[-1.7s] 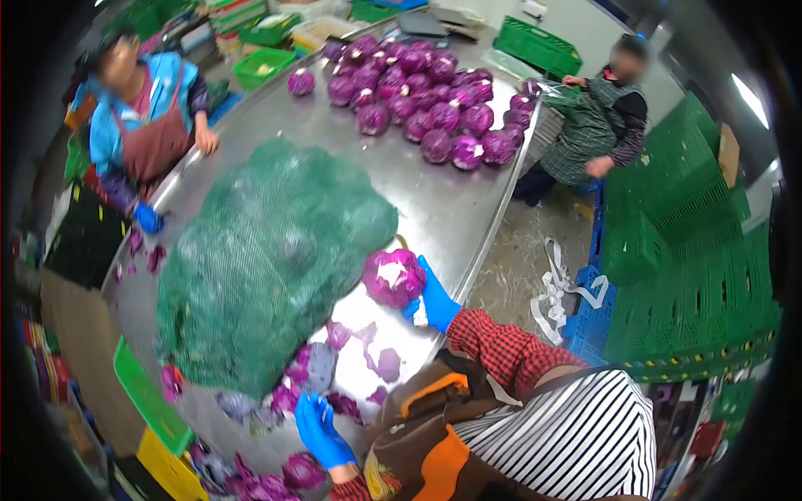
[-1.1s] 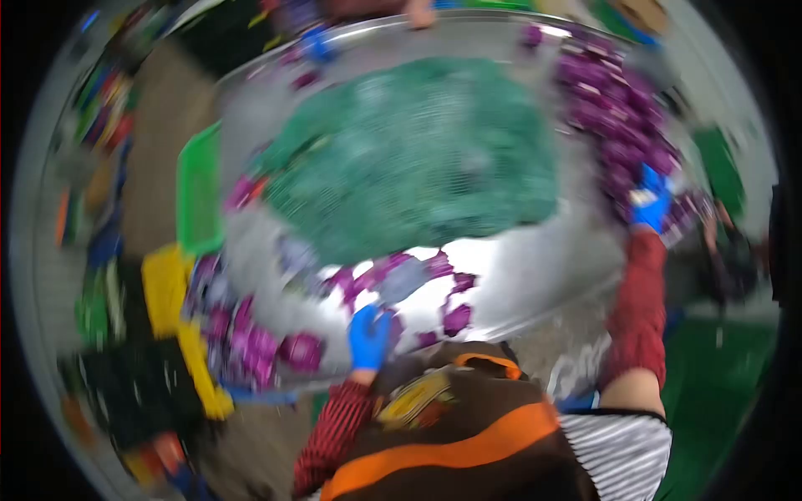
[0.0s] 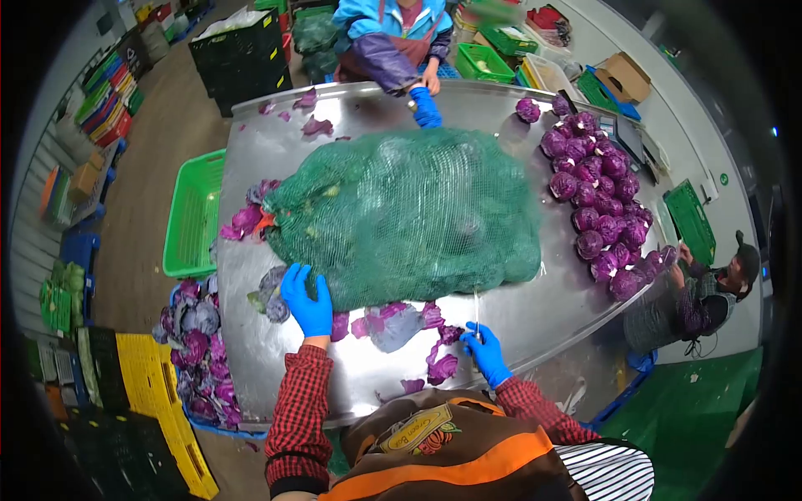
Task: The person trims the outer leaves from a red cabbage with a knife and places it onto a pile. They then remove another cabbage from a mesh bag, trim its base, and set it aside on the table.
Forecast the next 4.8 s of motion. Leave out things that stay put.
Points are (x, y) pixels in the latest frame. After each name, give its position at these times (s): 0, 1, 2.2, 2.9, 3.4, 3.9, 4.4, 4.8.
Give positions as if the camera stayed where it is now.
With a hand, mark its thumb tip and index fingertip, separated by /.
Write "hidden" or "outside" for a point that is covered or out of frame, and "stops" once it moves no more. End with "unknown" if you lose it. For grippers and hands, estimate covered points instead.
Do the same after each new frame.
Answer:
curved knife: (476, 319) (459, 333) (454, 337) (456, 331) (458, 329) (455, 330) (520, 278) (459, 138)
green mesh bag: (403, 215) (405, 212) (406, 216) (412, 210) (437, 202) (427, 200) (425, 202) (410, 206)
left hand: (321, 279)/(306, 268) (347, 264)/(342, 266) (346, 267)/(344, 270) (334, 261)/(331, 257) (390, 193)/(378, 177) (416, 136)/(409, 133) (428, 181)/(409, 170) (396, 192)/(386, 179)
right hand: (467, 335)/(467, 324) (453, 338)/(448, 325) (459, 346)/(455, 331) (460, 341)/(459, 326) (460, 339)/(460, 325) (458, 340)/(457, 326) (511, 296)/(516, 289) (476, 155)/(474, 141)

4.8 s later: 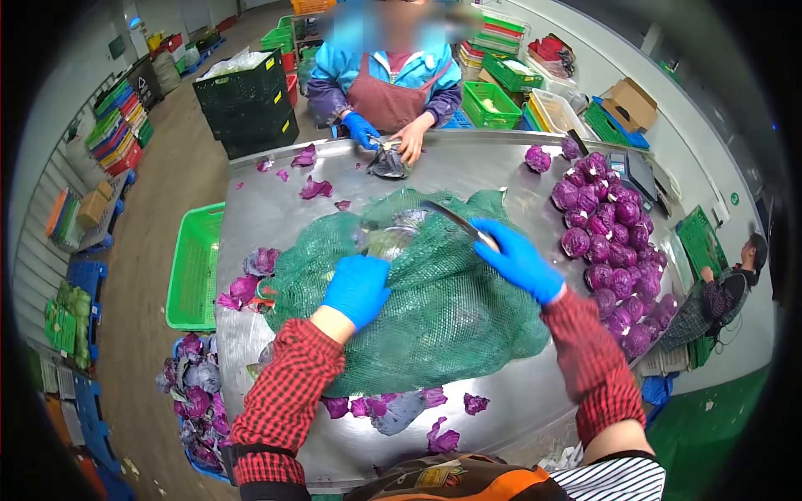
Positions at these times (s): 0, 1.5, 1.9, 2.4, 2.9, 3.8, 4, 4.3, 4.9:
curved knife: (461, 224) hidden (313, 283) (283, 339) (532, 250) (517, 300) (526, 301) (350, 405) (304, 435)
green mesh bag: (407, 298) (370, 299) (383, 296) (402, 295) (400, 305) stops
red cabbage with grey outer leaves: hidden hidden hidden (357, 290) (357, 290) (369, 301) (305, 396) (297, 444) (292, 438)
left hand: (392, 286)/(381, 271) (399, 291)/(402, 283) (407, 319)/(408, 309) (401, 339)/(408, 329) (427, 332)/(420, 315) (331, 286)/(355, 272) (253, 399)/(283, 372) (287, 450)/(270, 436) (297, 446)/(260, 432)
right hand: (479, 246)/(478, 225) (336, 271)/(341, 264) (321, 294)/(333, 287) (302, 373)/(311, 343) (522, 284)/(530, 279) (496, 318)/(505, 323) (515, 323)/(507, 323) (367, 426)/(367, 415) (308, 440)/(309, 433)

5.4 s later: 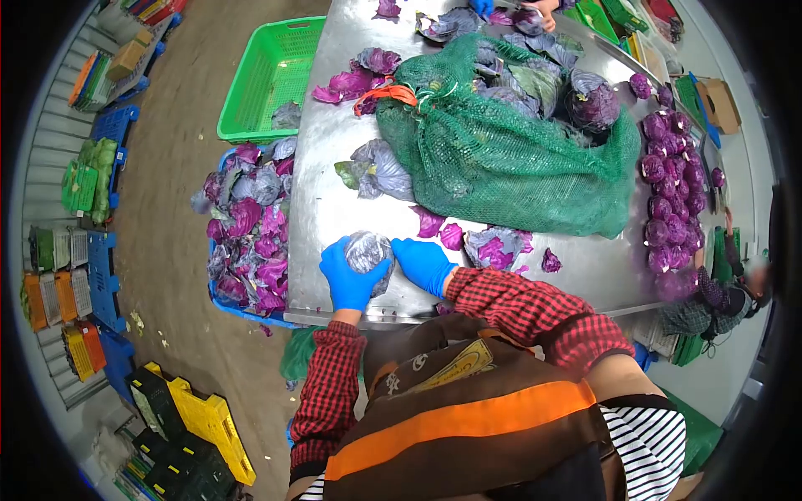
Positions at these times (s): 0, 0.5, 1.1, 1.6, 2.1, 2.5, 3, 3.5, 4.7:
curved knife: (391, 242) (385, 235) (345, 164) (387, 241) (399, 249) (395, 256) (383, 251) hidden hidden
red cabbage with grey outer leaves: (368, 258) (363, 270) (349, 252) (356, 262) (377, 266) (375, 263) (374, 264) (374, 265) (360, 273)
left hand: (384, 262)/(348, 239) (378, 287)/(339, 261) (352, 266)/(316, 259) (374, 286)/(338, 252) (398, 285)/(355, 257) (395, 274)/(351, 248) (399, 274)/(353, 248) (398, 278)/(351, 251) (352, 278)/(334, 273)
right hand: (402, 252)/(399, 245) (401, 250)/(403, 246) (339, 190)/(346, 183) (392, 255)/(388, 264) (410, 261)/(402, 250) (407, 267)/(401, 248) (399, 267)/(400, 243) (385, 250)/(390, 232) (374, 267)/(376, 256)

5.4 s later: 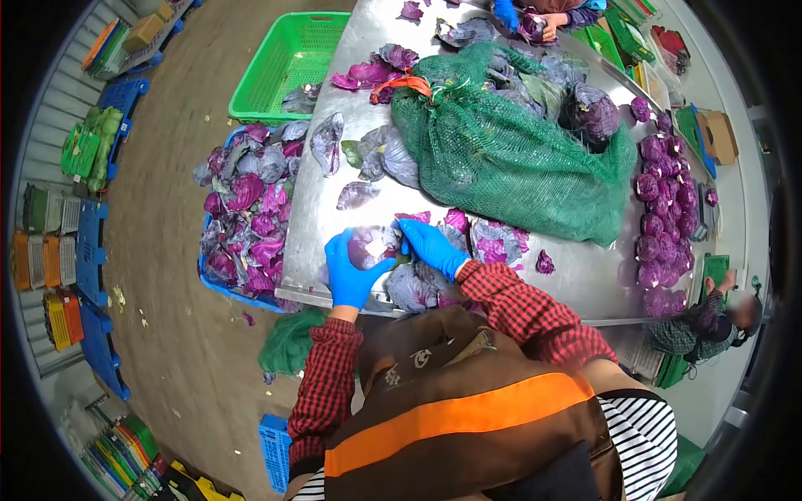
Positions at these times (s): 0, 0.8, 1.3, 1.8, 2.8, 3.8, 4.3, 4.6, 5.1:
curved knife: (401, 235) (374, 228) (377, 233) (380, 238) (414, 205) (401, 222) (411, 238) (412, 249) (399, 277)
red cabbage with grey outer leaves: (371, 248) (369, 246) (374, 247) (361, 256) (357, 254) (371, 262) (365, 279) (381, 283) (385, 286)
left hand: (386, 263)/(349, 228) (390, 257)/(346, 225) (391, 263)/(350, 226) (374, 256)/(351, 244) (353, 262)/(353, 246) (369, 265)/(348, 260) (335, 280)/(351, 261) (363, 282)/(366, 261) (364, 279)/(376, 269)
right hand: (399, 229)/(392, 233) (386, 241)/(388, 224) (390, 213)/(397, 203) (378, 248)/(387, 235) (406, 219)/(419, 202) (401, 248)/(405, 249) (400, 263)/(394, 246) (412, 280)/(410, 264) (421, 287)/(425, 277)

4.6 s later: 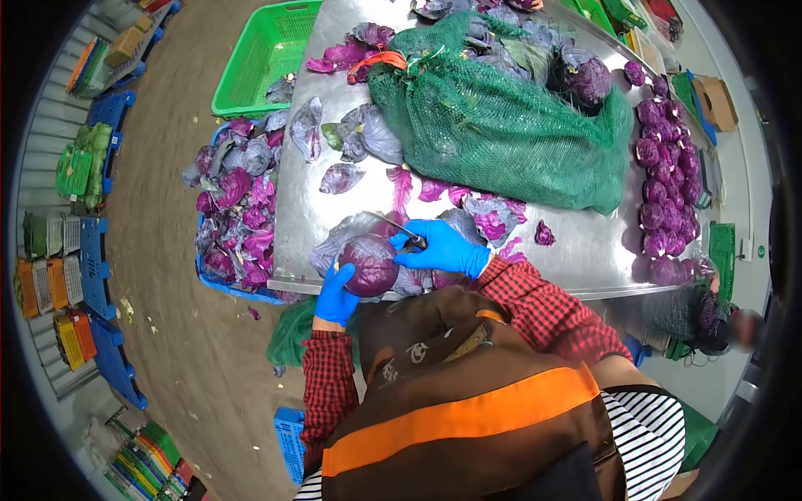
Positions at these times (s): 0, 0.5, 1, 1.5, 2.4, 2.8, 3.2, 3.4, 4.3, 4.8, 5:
curved knife: (396, 228) (385, 258) (416, 191) (420, 242) (415, 211) (421, 223) (441, 142) (433, 197) (522, 234) (599, 230) (617, 251)
red cabbage with grey outer leaves: (368, 266) (374, 269) (375, 285) (367, 252) (378, 250) (375, 251) (371, 285) (376, 278) (499, 252) (580, 245) (618, 230)
left hand: (349, 266)/(353, 245) (352, 263)/(364, 251) (336, 275)/(361, 259) (332, 246)/(365, 227) (345, 243)/(370, 226) (339, 247)/(367, 228) (330, 257)/(384, 246) (332, 249)/(379, 236) (469, 190)/(502, 185) (513, 209)/(520, 210) (475, 218)/(478, 218)
right hand: (398, 261)/(396, 244) (408, 267)/(412, 256) (419, 213)/(428, 207) (402, 265)/(405, 232) (416, 251)/(420, 241) (419, 250)/(419, 241) (422, 178)/(418, 172) (431, 226)/(428, 232) (527, 260)/(505, 239) (595, 264)/(583, 243) (633, 248)/(620, 234)

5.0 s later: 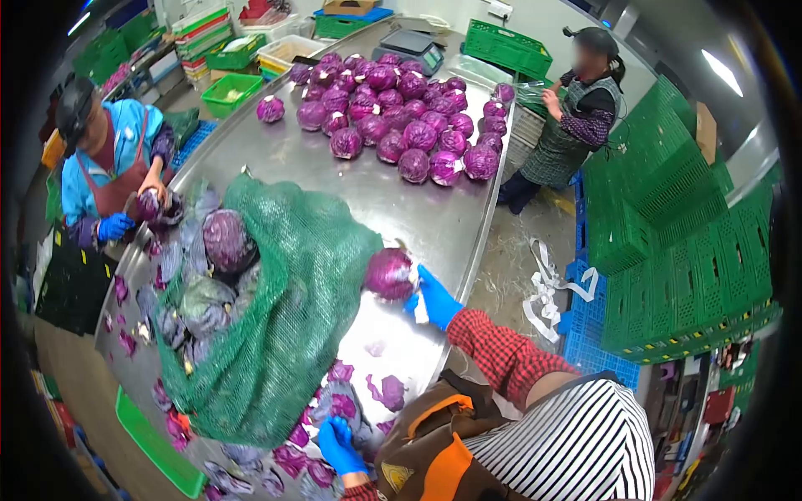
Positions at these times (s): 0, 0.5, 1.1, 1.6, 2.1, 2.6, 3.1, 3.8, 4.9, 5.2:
curved knife: (414, 286) (407, 165) (300, 272) (260, 220) (257, 235) (280, 401) (281, 436) (285, 472) stops
red cabbage with grey outer leaves: (391, 274) (290, 127) hidden hidden hidden hidden hidden hidden hidden hidden
large dark red cabbage: (227, 239) (227, 239) (227, 239) (227, 238) (225, 257) (289, 451) outside outside outside outside
bunch of loose cabbage leaves: (336, 411) (323, 434) outside outside outside outside stops
left hand: (325, 427)/(328, 419) (368, 424)/(344, 414) outside (227, 269)/(223, 275) (205, 253)/(196, 252) (245, 474)/(239, 460) outside outside outside outside
right hand: (419, 260)/(397, 272) (391, 148)/(381, 151) (289, 287)/(282, 286) (247, 226)/(254, 239) (241, 243)/(251, 251) (279, 414)/(278, 414) (300, 496)/(307, 491) (300, 485)/(299, 477) (298, 476)/(294, 473) (299, 473)/(298, 468)

